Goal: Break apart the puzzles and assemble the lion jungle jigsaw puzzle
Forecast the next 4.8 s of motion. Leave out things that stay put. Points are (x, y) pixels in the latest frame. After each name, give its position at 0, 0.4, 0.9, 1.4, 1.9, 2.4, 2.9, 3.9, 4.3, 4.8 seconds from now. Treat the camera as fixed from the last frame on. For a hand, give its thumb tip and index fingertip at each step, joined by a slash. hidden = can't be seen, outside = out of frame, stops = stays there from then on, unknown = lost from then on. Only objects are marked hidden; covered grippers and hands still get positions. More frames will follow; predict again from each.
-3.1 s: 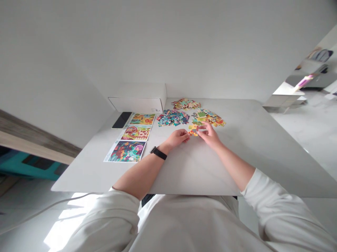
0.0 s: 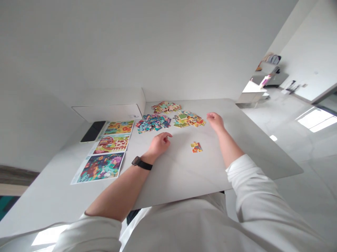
green and orange patterned puzzle piece: hidden hidden hidden hidden hidden (203, 118) (182, 140) (182, 136) (179, 140) (180, 137)
left hand: (166, 143)/(171, 138) (175, 145)/(180, 144) (176, 145)/(180, 144) (176, 144)/(181, 144) (176, 145)/(181, 144) (174, 140)/(177, 138) (177, 137)/(175, 136) (175, 134)/(173, 138) stops
right hand: (207, 118)/(206, 116) (198, 118)/(200, 116) (194, 116)/(196, 115) (195, 115)/(196, 113) (201, 114)/(202, 111) (201, 116)/(204, 116) (183, 135)/(183, 132) (184, 133)/(186, 137) stops

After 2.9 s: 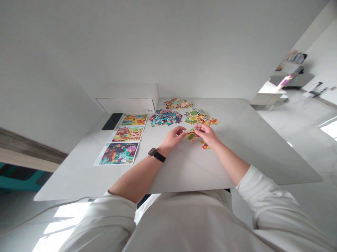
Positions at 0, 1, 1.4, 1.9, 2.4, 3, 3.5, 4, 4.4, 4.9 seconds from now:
green and orange patterned puzzle piece: (192, 136) (193, 132) (190, 135) (190, 132) (191, 131) (193, 140) (205, 124) (206, 131) (204, 134) (203, 136)
left hand: (188, 132)/(186, 131) (187, 129)/(184, 134) (189, 132)/(184, 134) (187, 131)/(184, 134) (189, 133)/(184, 133) (190, 135)/(189, 136) (189, 135)/(190, 133) (200, 156)/(205, 149) (202, 160)/(206, 151) (201, 160)/(205, 151)
right hand: (194, 131)/(194, 128) (195, 129)/(197, 134) (196, 129)/(194, 135) (194, 131)/(196, 135) (200, 126)/(200, 129) (195, 132)/(194, 132) (205, 128)/(205, 120) (206, 131)/(205, 127) (203, 134)/(203, 131) (203, 136)/(201, 133)

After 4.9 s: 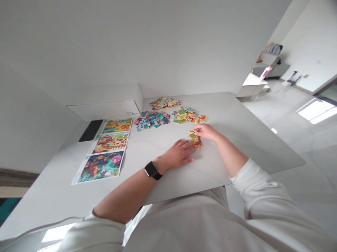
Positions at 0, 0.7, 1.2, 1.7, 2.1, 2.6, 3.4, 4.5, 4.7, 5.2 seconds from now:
green puzzle piece: hidden hidden (182, 112) (182, 112) (185, 111) (190, 109) (178, 134) (178, 130) (178, 131) (189, 123)
left hand: (194, 160)/(197, 150) (193, 158)/(196, 148) (192, 154)/(195, 146) (173, 144)/(181, 140) (173, 141)/(180, 136) (173, 140)/(179, 137) (175, 131)/(174, 134) (174, 130)/(173, 136) (175, 130)/(173, 135) (177, 135)/(177, 131)
right hand: (194, 135)/(191, 131) (196, 138)/(193, 133) (194, 132)/(193, 129) (189, 124)/(187, 121) (180, 117)/(183, 113) (188, 107)/(188, 111) (180, 131)/(181, 130) (183, 135)/(179, 123) (184, 135)/(178, 123) (193, 127)/(189, 119)

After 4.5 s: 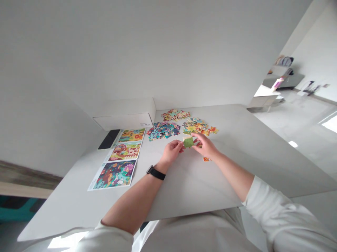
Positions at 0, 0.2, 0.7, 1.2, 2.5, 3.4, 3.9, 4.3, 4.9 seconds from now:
green puzzle piece: (189, 142) (189, 143) (199, 135) (202, 138) (201, 141) stops
left hand: (185, 142)/(183, 147) (185, 142)/(183, 147) (188, 147)/(187, 143) (204, 169)/(207, 156) (202, 170)/(207, 159) (202, 171)/(207, 162) (179, 149)/(183, 142) (176, 146)/(178, 138) (177, 144)/(179, 137)
right hand: (193, 146)/(190, 135) (194, 146)/(189, 135) (203, 139)/(199, 131) (205, 140)/(201, 136) (203, 142)/(200, 142) (202, 145)/(202, 147) (204, 136)/(202, 134) (196, 131)/(194, 127) (199, 121)/(199, 124)

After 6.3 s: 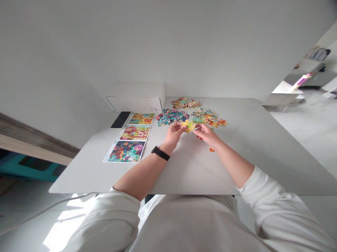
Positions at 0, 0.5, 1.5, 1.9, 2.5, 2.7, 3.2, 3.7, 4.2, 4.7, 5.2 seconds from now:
yellow puzzle piece: (189, 126) (195, 128) (194, 146) (189, 154) (190, 158) stops
left hand: (187, 126)/(182, 127) (192, 128)/(188, 133) (194, 143)/(190, 143) (187, 152)/(183, 152) (188, 155)/(184, 153) (187, 154)/(184, 153) (187, 155)/(184, 152) (185, 141)/(186, 140) (184, 131)/(184, 129) (182, 135)/(184, 131) (183, 135)/(185, 130)
right hand: (192, 130)/(194, 129) (198, 124)/(199, 128) (199, 139)/(200, 139) (215, 132)/(213, 132) (211, 134)/(209, 134) (211, 134)/(209, 134) (210, 134)/(209, 134) (210, 134)/(211, 135) (209, 134)/(208, 133) (203, 124)/(200, 120) (201, 121)/(200, 121)

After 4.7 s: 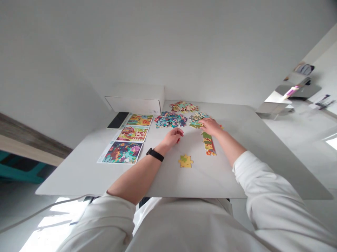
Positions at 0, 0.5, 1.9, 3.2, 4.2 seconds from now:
light green and yellow puzzle piece: hidden (199, 124) (185, 137) (187, 147) (176, 160)
left hand: (180, 138)/(182, 134) (180, 138)/(183, 134) (185, 140)/(179, 142) (187, 145)/(184, 142) (176, 159)/(175, 155)
right hand: (201, 128)/(197, 124) (199, 125)/(197, 125) (193, 139)/(192, 134) (189, 147)/(188, 143) (191, 164)/(184, 153)

